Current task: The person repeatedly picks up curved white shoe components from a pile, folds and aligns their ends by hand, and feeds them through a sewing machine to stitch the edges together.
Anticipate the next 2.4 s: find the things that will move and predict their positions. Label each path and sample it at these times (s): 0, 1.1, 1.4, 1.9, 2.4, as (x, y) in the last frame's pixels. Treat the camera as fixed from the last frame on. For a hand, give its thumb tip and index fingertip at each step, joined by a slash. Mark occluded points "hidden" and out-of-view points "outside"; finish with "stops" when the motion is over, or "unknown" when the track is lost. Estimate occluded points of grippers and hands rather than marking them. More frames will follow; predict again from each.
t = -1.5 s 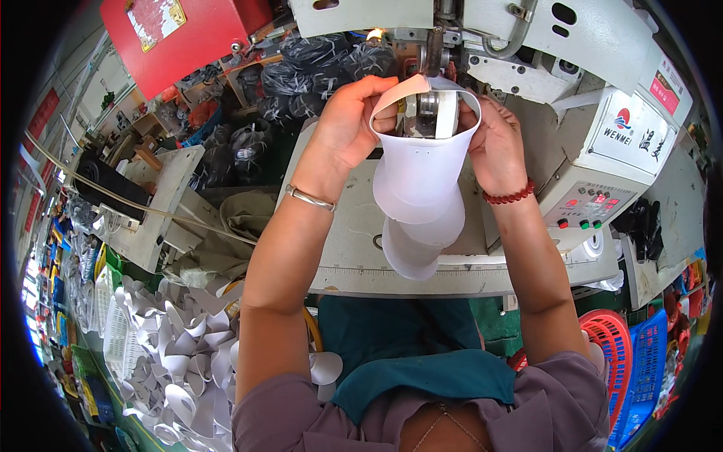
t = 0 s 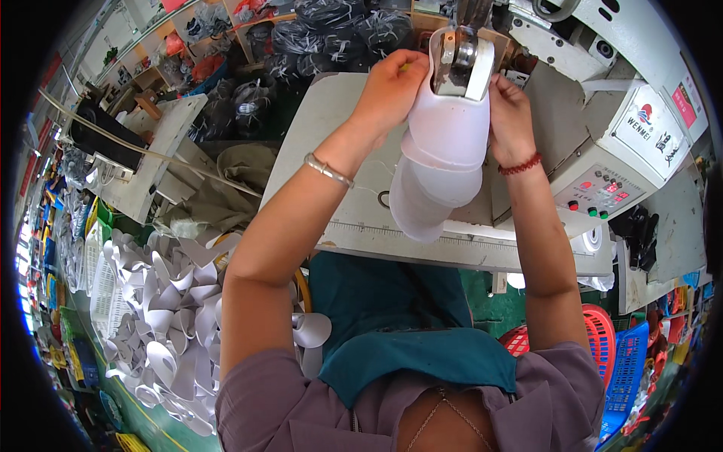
curved white shoe component: hidden hidden hidden (366, 303) (419, 277)
left hand: (424, 62)/(431, 65) (290, 307)/(279, 304) (309, 320)/(301, 319) (353, 313)/(357, 300) (406, 303)/(430, 221)
right hand: (484, 74)/(472, 78) (491, 162)/(492, 136) (493, 235)/(508, 215) (386, 280)/(378, 262) (433, 266)/(425, 249)

